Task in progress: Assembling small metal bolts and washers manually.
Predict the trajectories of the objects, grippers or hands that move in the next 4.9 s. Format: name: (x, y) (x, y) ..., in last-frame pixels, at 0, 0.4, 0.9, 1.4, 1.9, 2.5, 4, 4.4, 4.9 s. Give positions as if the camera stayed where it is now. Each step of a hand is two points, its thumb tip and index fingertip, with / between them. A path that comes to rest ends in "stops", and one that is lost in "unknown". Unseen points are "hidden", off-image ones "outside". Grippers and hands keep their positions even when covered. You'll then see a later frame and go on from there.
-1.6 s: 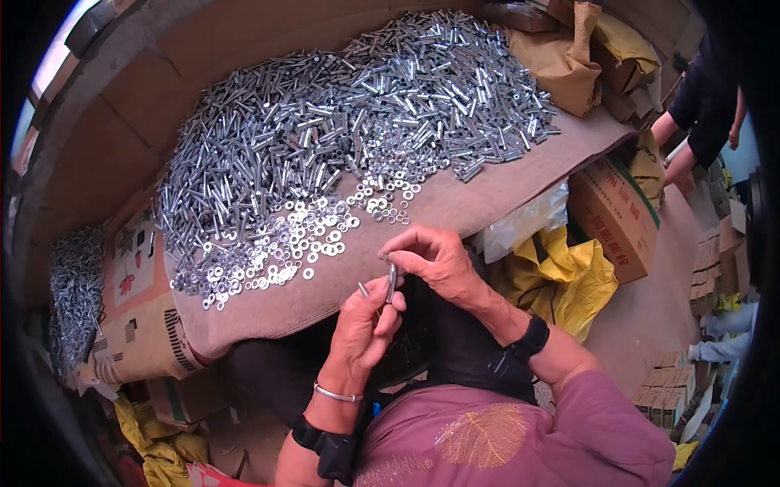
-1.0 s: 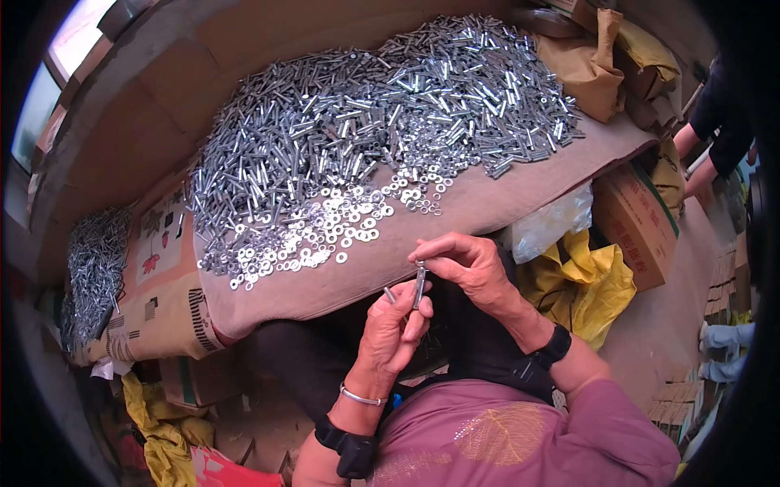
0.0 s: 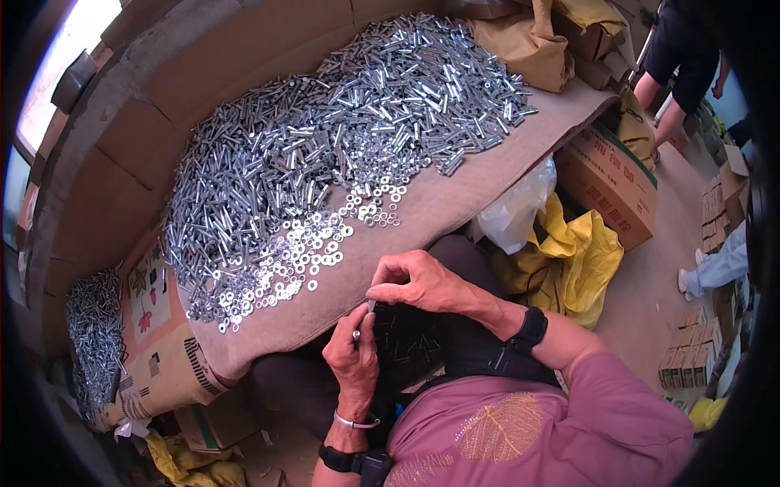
steel bolt: (356, 336) (357, 329) (350, 310) (344, 291) (353, 289) (370, 290) (379, 282) (393, 274) (375, 286)
left hand: (368, 316)/(365, 307) (367, 308)/(362, 301) (379, 316)/(378, 309) (342, 306)/(346, 294) (346, 300)/(350, 292) (363, 302)/(372, 293) (371, 285)/(381, 281) (386, 277)/(396, 275) (368, 290)/(380, 286)
right hand: (374, 294)/(375, 290) (355, 272)/(340, 282) (361, 318)/(363, 307) (338, 224)/(333, 212) (335, 210)/(336, 203) (377, 283)/(363, 266) (390, 242)/(386, 233) (399, 252)/(396, 249) (394, 272)/(381, 261)

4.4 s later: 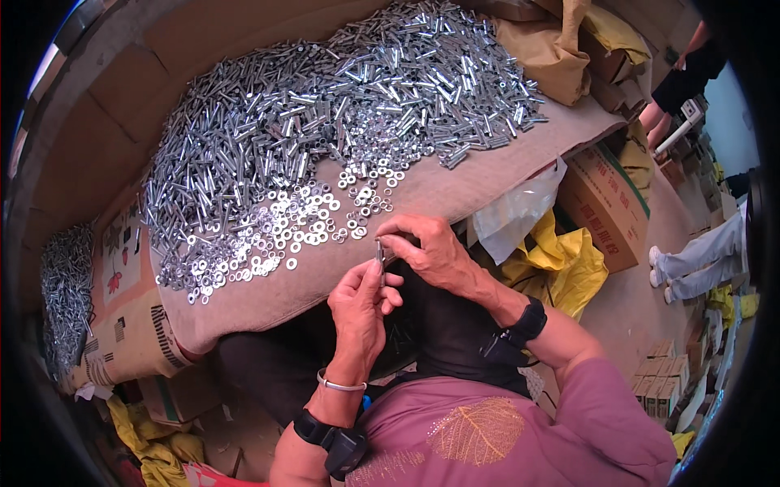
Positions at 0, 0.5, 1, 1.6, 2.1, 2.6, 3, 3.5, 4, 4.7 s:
steel bolt: (380, 262) (360, 272) (359, 267) (382, 256) (374, 261) (373, 273) (359, 273) (343, 261) (362, 268) (363, 287)
left hand: (372, 264)/(383, 263) (351, 276)/(364, 273) (350, 270)/(362, 267) (372, 260)/(383, 259) (364, 265)/(375, 262) (362, 275)/(377, 271) (351, 281)/(358, 275) (334, 265)/(345, 262) (348, 273)/(366, 275) (360, 297)/(362, 290)
right hand: (391, 240)/(388, 236) (382, 260)/(371, 247) (376, 212)/(369, 209) (396, 241)/(392, 234) (386, 244)/(384, 237) (384, 251)/(378, 247) (370, 262)/(363, 257) (357, 222)/(361, 216) (372, 246)/(369, 243) (364, 267)/(372, 270)

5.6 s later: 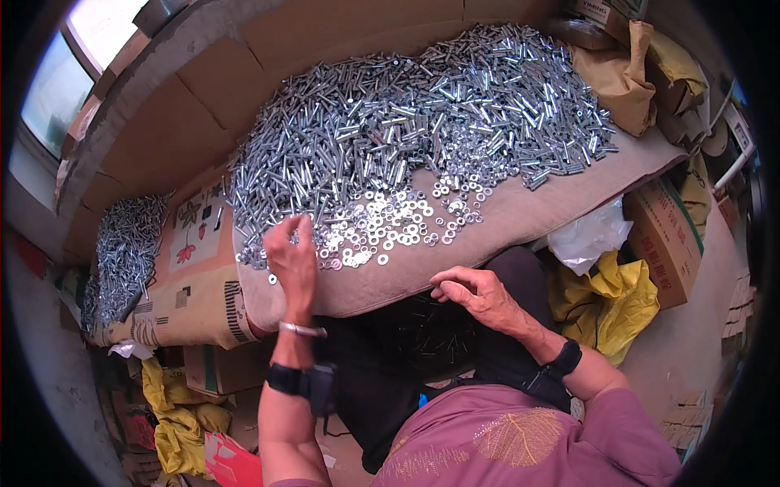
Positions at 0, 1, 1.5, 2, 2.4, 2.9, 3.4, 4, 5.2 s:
bunch of steel bolts: hidden hidden (341, 182) (414, 236) (431, 241) (434, 262) (431, 244) (432, 242) (418, 263)
left hand: (308, 223)/(304, 222) (289, 192)/(278, 196) (329, 162)/(338, 165) (419, 227)/(424, 224) (443, 237)/(448, 237) (436, 248)/(443, 244) (434, 232)/(444, 227) (448, 240)/(446, 227) (428, 252)/(438, 242)
right hand: (445, 286)/(436, 283) (433, 309)/(424, 300) (443, 284)/(430, 281) (456, 232)/(449, 215) (441, 219)/(437, 208) (471, 205)/(466, 194) (455, 243)/(451, 228) (432, 233)/(428, 222) (464, 256)/(473, 203)

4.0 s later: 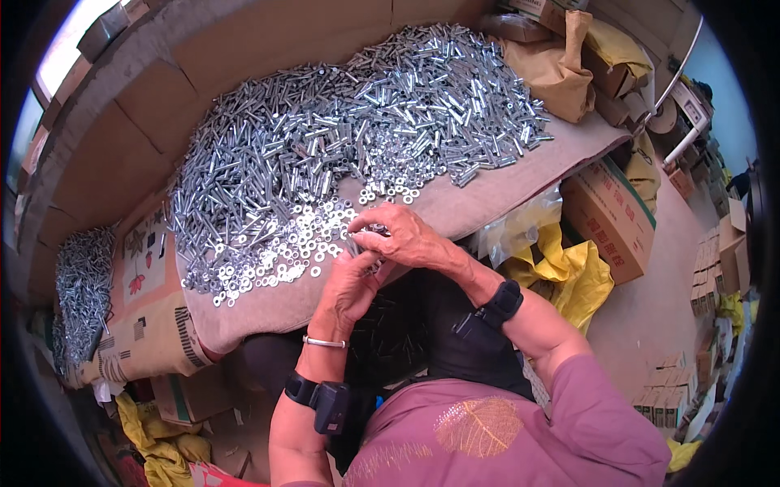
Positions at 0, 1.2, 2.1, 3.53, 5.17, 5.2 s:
bunch of steel bolts: (362, 250) (350, 272) (337, 313) (356, 293) (358, 311) (359, 310)
left hand: (378, 247)/(375, 234) (358, 260)/(369, 249) (357, 309)/(364, 300) (354, 282)/(368, 274) (382, 311)/(381, 297) (384, 309)/(384, 295)
right hand: (361, 242)/(356, 230) (393, 262)/(397, 208) (392, 256)/(394, 244) (385, 280)/(372, 272) (414, 260)/(402, 252) (415, 261)/(404, 255)

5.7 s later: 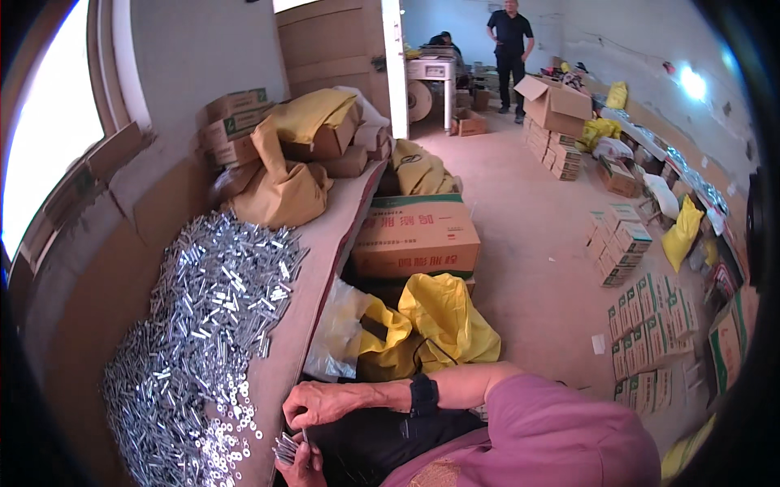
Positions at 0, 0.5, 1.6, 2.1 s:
bunch of steel bolts: (288, 448) (297, 442) (288, 461) (271, 467)
left hand: (308, 445)/(295, 439) (320, 442)/(310, 438) (300, 453)/(301, 446) (276, 457)/(282, 451)
right hand: (297, 426)/(296, 424) (300, 434)/(303, 426) (292, 449)/(290, 441) (268, 425)/(262, 415)

